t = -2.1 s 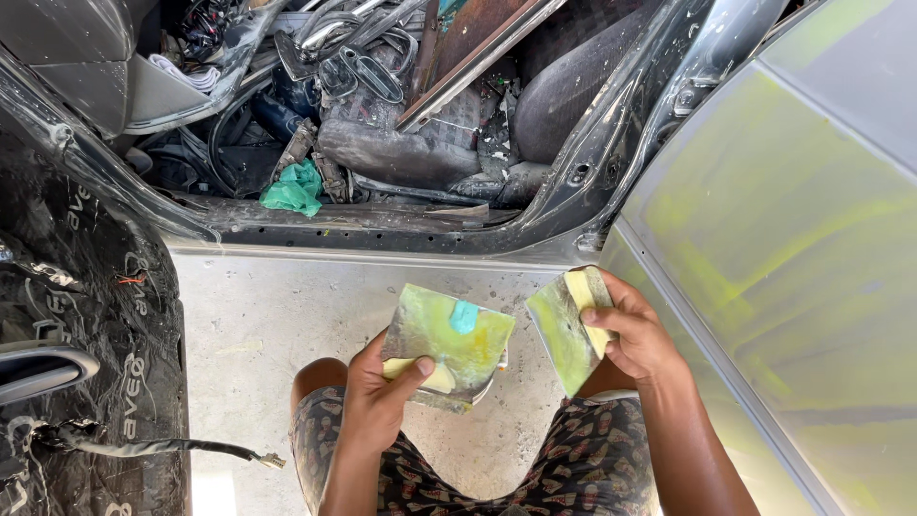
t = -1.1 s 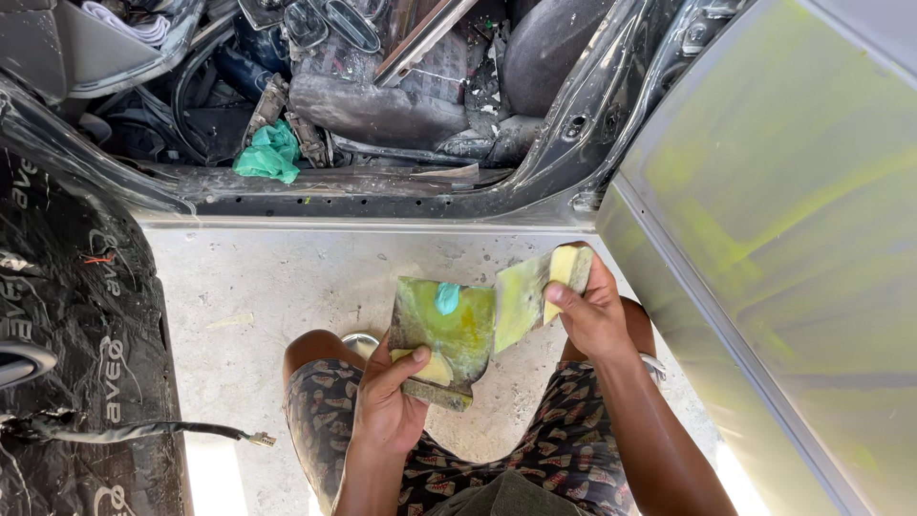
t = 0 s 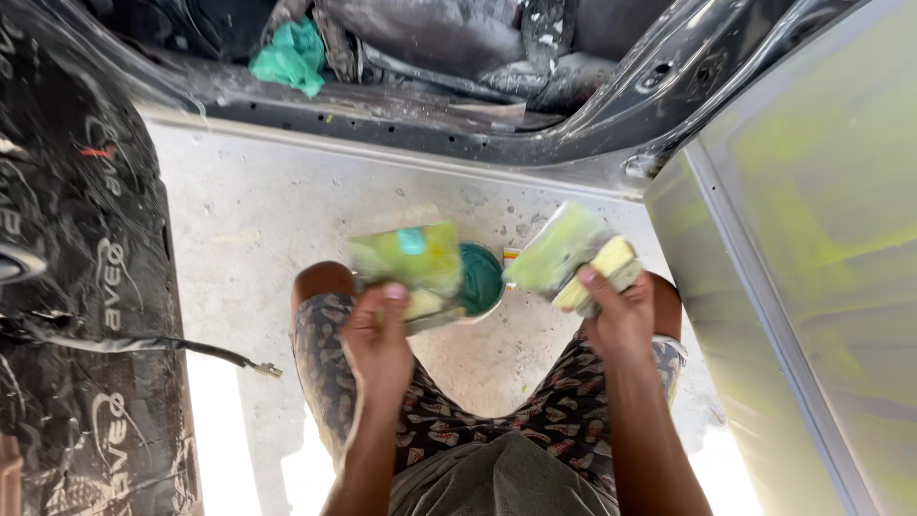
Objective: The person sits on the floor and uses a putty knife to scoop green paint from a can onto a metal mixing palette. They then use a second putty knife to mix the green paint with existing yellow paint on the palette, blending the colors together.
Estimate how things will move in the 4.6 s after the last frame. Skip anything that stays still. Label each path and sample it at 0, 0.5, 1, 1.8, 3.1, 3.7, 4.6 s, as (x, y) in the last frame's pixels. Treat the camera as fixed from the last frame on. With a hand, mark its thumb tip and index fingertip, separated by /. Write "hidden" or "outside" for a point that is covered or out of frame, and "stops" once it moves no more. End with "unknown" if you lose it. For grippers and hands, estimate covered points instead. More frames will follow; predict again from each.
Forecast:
wide metal mixing palette: (410, 272) (351, 310) (344, 328) (443, 308) (463, 293) (476, 300) (376, 342)
putty knife with yellow grip: (573, 258) (457, 287) (456, 286) (515, 256) (569, 280) (538, 217) (334, 298)
left hand: (401, 285)/(412, 303) (349, 322)/(311, 297) (336, 341)/(317, 316) (420, 329)/(394, 278) (439, 315)/(419, 267) (454, 327)/(445, 285) (364, 357)/(341, 327)
right hand: (582, 268)/(589, 251) (469, 286)/(454, 282) (464, 286)/(468, 291) (542, 263)/(520, 256) (598, 288)/(576, 274) (548, 257)/(545, 240) (525, 261)/(535, 260)

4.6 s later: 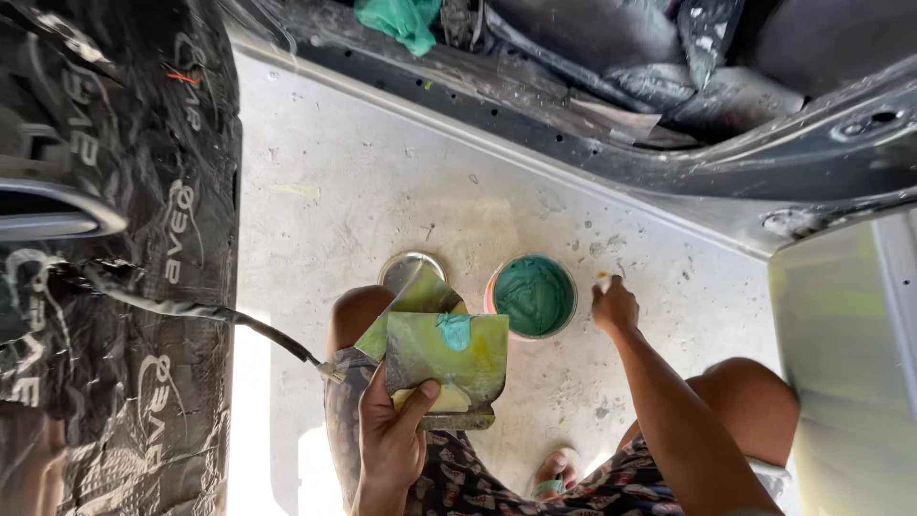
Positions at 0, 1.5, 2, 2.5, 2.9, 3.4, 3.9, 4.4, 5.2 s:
wide metal mixing palette: (446, 364) (527, 366) (535, 362) (537, 361) (461, 265) (384, 301) (394, 289) (427, 267) (444, 261)
putty knife with yellow grip: (408, 304) (508, 326) (519, 323) (533, 319) (423, 213) (349, 252) (366, 238) (397, 218) (413, 209)
round yellow-rimmed can lid: (411, 272) (411, 272) (411, 272) (411, 272) (421, 268) (436, 262) (455, 253) (523, 297) (537, 294)
small white hardener tube: (605, 282) (591, 310) (595, 310) (588, 312) (606, 292) (633, 338) stops
left hand: (432, 381)/(407, 336) (512, 393)/(515, 335) (522, 388)/(525, 334) (523, 391)/(541, 336) (455, 290)/(448, 258) (385, 319)/(366, 287) (390, 308)/(376, 274) (425, 282)/(414, 256) (433, 280)/(422, 246)
right hand: (597, 286)/(606, 286) (578, 348)/(574, 349) (580, 346)/(579, 352) (578, 344)/(578, 363) (607, 302)/(609, 293) (439, 282)/(443, 277) (481, 285)/(479, 276) (516, 340)/(514, 336) (495, 320)/(488, 288)

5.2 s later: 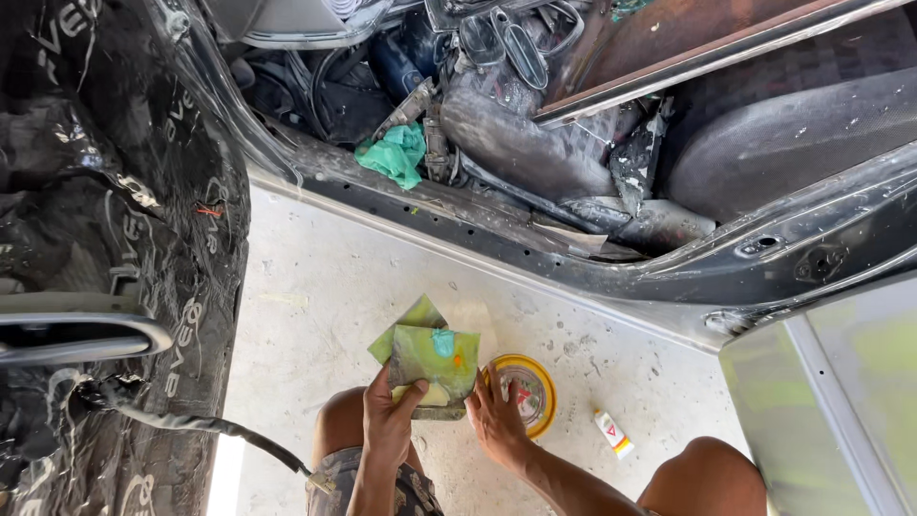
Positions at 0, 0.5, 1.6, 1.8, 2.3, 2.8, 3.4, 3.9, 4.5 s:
wide metal mixing palette: (434, 367) (431, 381) (600, 451) (613, 457) (602, 460) (597, 464) (593, 464) (596, 462) (625, 489)
putty knife with yellow grip: (407, 321) (404, 333) (655, 444) (661, 447) (763, 484) (733, 469) (777, 462) (762, 466) (824, 423)
can of green putty: (512, 398) (589, 396) hidden hidden (680, 466) stops
round yellow-rimmed can lid: (519, 396) (602, 398) outside stops
left hand: (425, 385)/(414, 353) (424, 395)/(414, 358) (597, 491)/(569, 429) (609, 494)/(592, 429) (588, 487)/(574, 425) (590, 480)/(584, 431) (570, 475)/(565, 422) (566, 482)/(566, 433) (599, 502)/(598, 446)
right hand: (480, 426)/(472, 393) (550, 451)/(558, 438) (666, 445)/(666, 431) (665, 446)/(665, 431) (752, 492)/(746, 497) (792, 509)/(728, 498) (783, 473)/(781, 460) (772, 475)/(752, 466) (832, 444)/(817, 448)

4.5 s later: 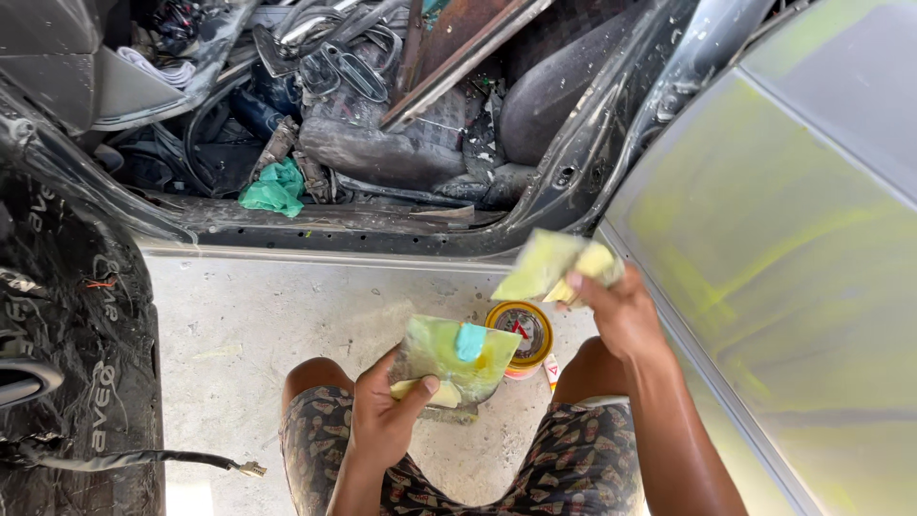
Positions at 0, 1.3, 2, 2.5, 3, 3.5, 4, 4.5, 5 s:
wide metal mixing palette: (456, 364) (449, 348) (432, 332) (438, 333) (428, 335) (424, 338) (468, 368) (457, 347) (455, 351)
putty knife with yellow grip: (556, 268) (510, 325) (490, 329) (485, 328) (472, 346) (471, 343) (509, 309) (511, 324) (510, 329)
left hand: (435, 378)/(433, 342) (449, 367)/(432, 327) (438, 354)/(428, 336) (438, 358)/(433, 335) (435, 364)/(414, 340) (425, 363)/(421, 342) (447, 396)/(415, 348) (458, 376)/(432, 328) (459, 376)/(430, 333)
right hand: (565, 280)/(555, 286) (541, 336)/(520, 330) (511, 362)/(476, 320) (508, 367)/(468, 327) (502, 369)/(465, 331) (514, 374)/(471, 340) (544, 324)/(507, 321) (515, 317)/(552, 336) (544, 347)/(521, 336)

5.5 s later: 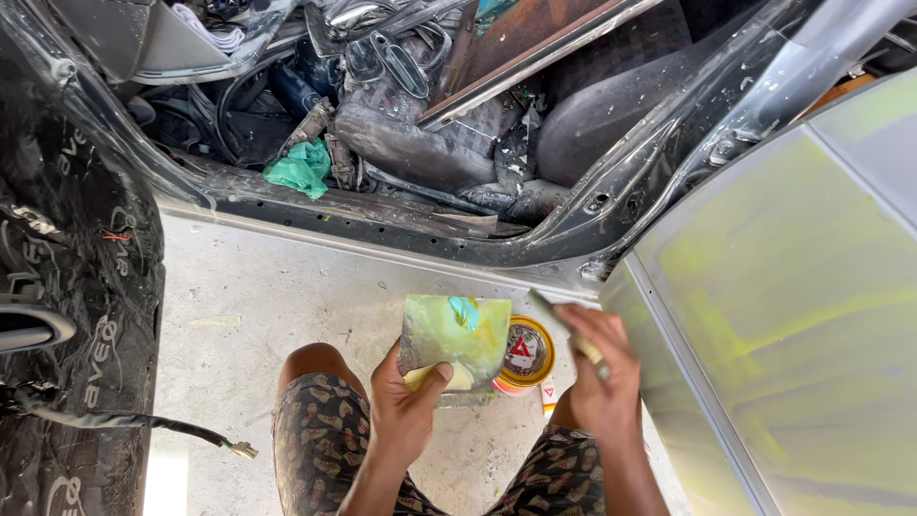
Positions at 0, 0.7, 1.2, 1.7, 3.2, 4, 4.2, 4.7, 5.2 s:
wide metal mixing palette: (454, 343) (457, 340) (446, 342) (482, 378) (485, 372) (473, 339) (496, 353) (488, 204) hidden
putty knife with yellow grip: (566, 330) (503, 356) (528, 345) (542, 320) (545, 314) (563, 335) (593, 277) (644, 232) hidden
left hand: (450, 365)/(445, 333) (452, 366)/(444, 335) (445, 368)/(440, 332) (461, 397)/(459, 361) (465, 393)/(450, 342) (460, 361)/(462, 330) (474, 366)/(483, 336) (483, 222)/(474, 198) unknown
right hand: (577, 345)/(556, 313) (535, 392)/(499, 344) (551, 374)/(522, 354) (576, 331)/(544, 322) (574, 324)/(550, 317) (570, 324)/(569, 329) (596, 281)/(594, 280) (654, 235)/(650, 229) unknown

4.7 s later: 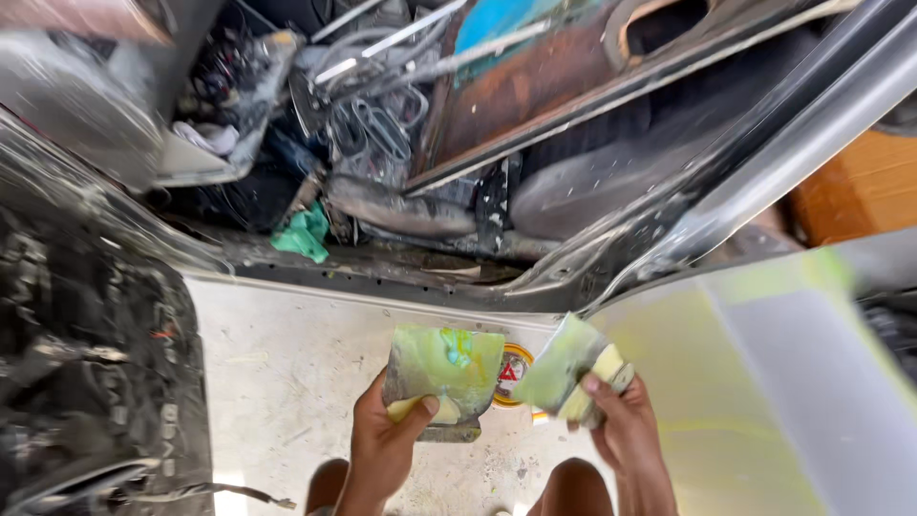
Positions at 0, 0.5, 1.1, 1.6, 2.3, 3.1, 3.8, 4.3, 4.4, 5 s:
putty knife with yellow grip: (573, 371) outside hidden hidden hidden hidden hidden hidden hidden hidden
right hand: (579, 378)/(580, 366) outside unknown

